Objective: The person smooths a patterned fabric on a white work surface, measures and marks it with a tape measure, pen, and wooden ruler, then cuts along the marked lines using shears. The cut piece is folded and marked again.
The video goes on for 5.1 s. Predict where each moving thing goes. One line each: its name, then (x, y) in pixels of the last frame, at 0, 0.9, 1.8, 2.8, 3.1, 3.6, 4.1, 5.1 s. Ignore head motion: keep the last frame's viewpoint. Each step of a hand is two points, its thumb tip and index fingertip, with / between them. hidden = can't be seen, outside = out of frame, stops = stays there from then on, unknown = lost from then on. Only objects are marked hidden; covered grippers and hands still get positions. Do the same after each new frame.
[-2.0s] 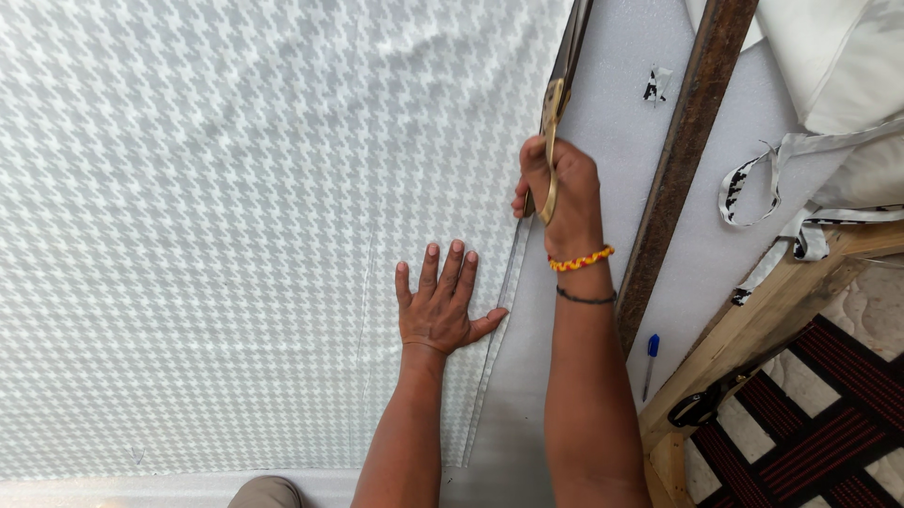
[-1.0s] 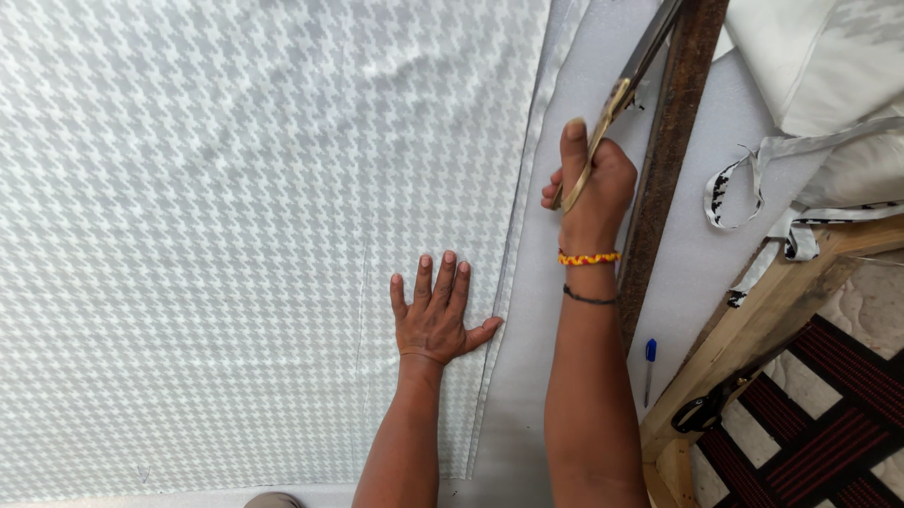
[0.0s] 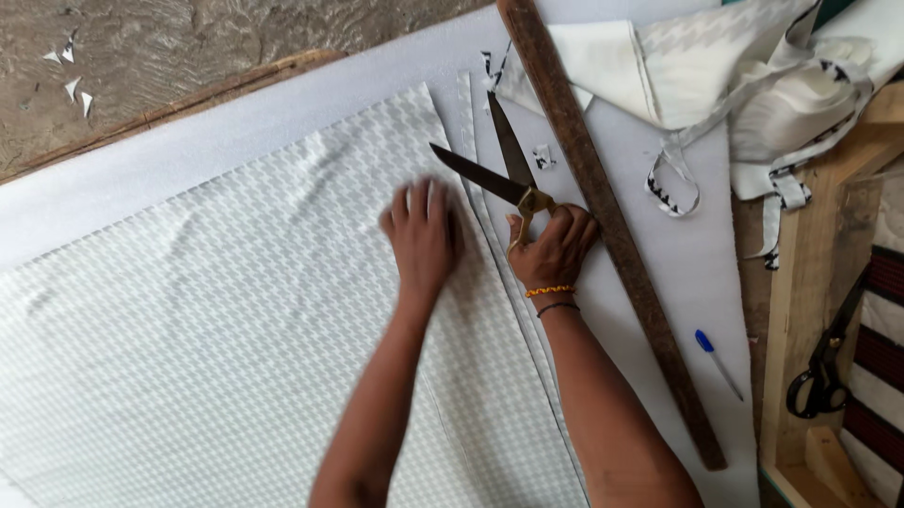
brass-handled shears: (528, 199) (528, 195) (527, 196) (525, 206) (525, 205) (526, 200) (526, 199) (651, 457)
pale houndstooth fabric panel: (275, 346) (242, 338) (253, 341) (280, 380) stops
thin fabric offcut strip: (506, 275) (506, 275) (506, 275) (454, 266) (447, 266) hidden hidden hidden
left hand: (451, 213)/(440, 189) (406, 140)/(408, 130) (443, 167)/(431, 130) (406, 232)/(415, 217) (432, 249)/(396, 220) unknown

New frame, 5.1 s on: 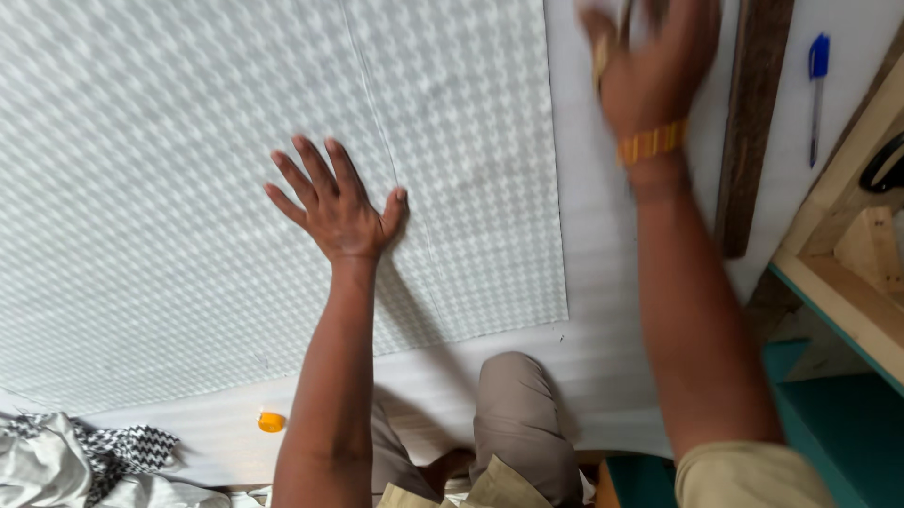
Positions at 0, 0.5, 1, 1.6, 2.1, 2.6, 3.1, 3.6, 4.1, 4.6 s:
brass-handled shears: (655, 241) (650, 324) (605, 357) stops
pale houndstooth fabric panel: (254, 141) (254, 141) (254, 141) (199, 42) (144, 34) (90, 92) (84, 77) outside outside outside
left hand: (398, 178)/(328, 136) (411, 166)/(352, 111) (431, 414)/(432, 389) (306, 375)/(274, 368) (240, 394)/(212, 401) (222, 384)/(204, 413) (231, 375)/(214, 401) (230, 377)/(212, 402) (235, 379)/(217, 404) (238, 376)/(219, 402)

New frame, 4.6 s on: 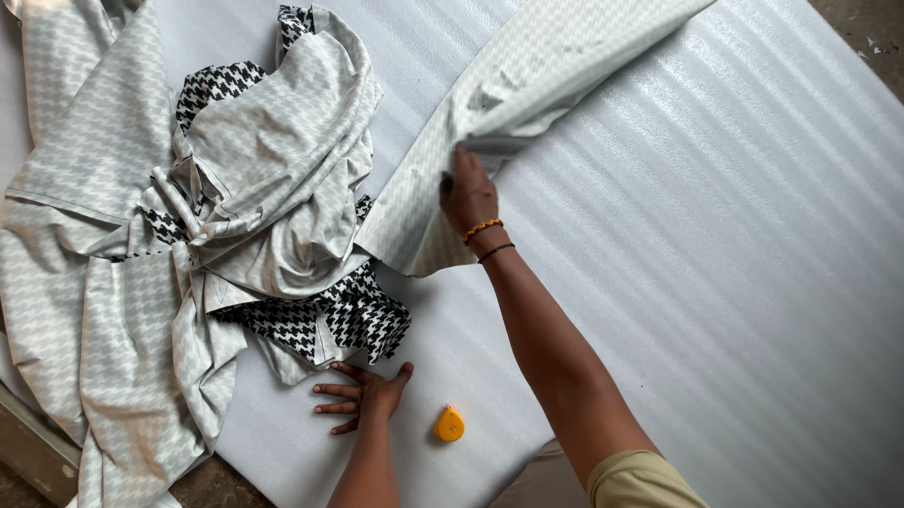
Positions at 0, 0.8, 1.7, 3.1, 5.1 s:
pale houndstooth fabric panel: (508, 99) (524, 111) outside (724, 303) (722, 349)
left hand: (412, 365)/(329, 364) (423, 376)/(339, 377) (407, 358)/(322, 358) (390, 346)/(301, 352) (683, 442)/(695, 398)
right hand: (447, 178)/(454, 157) (568, 98)/(558, 94) outside (859, 425)/(861, 404) outside

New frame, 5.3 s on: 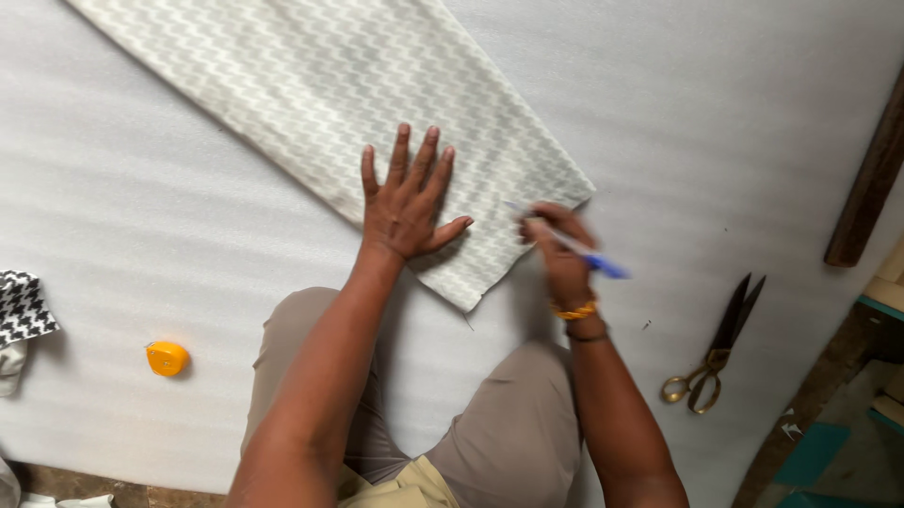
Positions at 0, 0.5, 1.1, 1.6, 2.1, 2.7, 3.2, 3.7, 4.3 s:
pale houndstooth fabric panel: (360, 92) (360, 92) (360, 92) (360, 92) (360, 92) (360, 92) (360, 92) (360, 92) (248, 46)
blue-capped ballpoint pen: (572, 244) (501, 227) (518, 220) (509, 213) (517, 228) (525, 215) (524, 229) (651, 246) (676, 261)
left hand: (472, 223)/(455, 150) (468, 225)/(448, 149) (467, 225)/(449, 151) (467, 225)/(449, 150) (467, 225)/(449, 151) (466, 225)/(448, 152) (464, 226)/(448, 152) (446, 211)/(427, 153) (148, 314)/(98, 347)
right hand: (548, 221)/(543, 215) (491, 202)/(487, 195) (499, 198)/(495, 187) (492, 191)/(490, 179) (497, 209)/(491, 202) (503, 191)/(501, 182) (514, 199)/(508, 190) (648, 245)/(658, 227) (549, 171)/(591, 153)

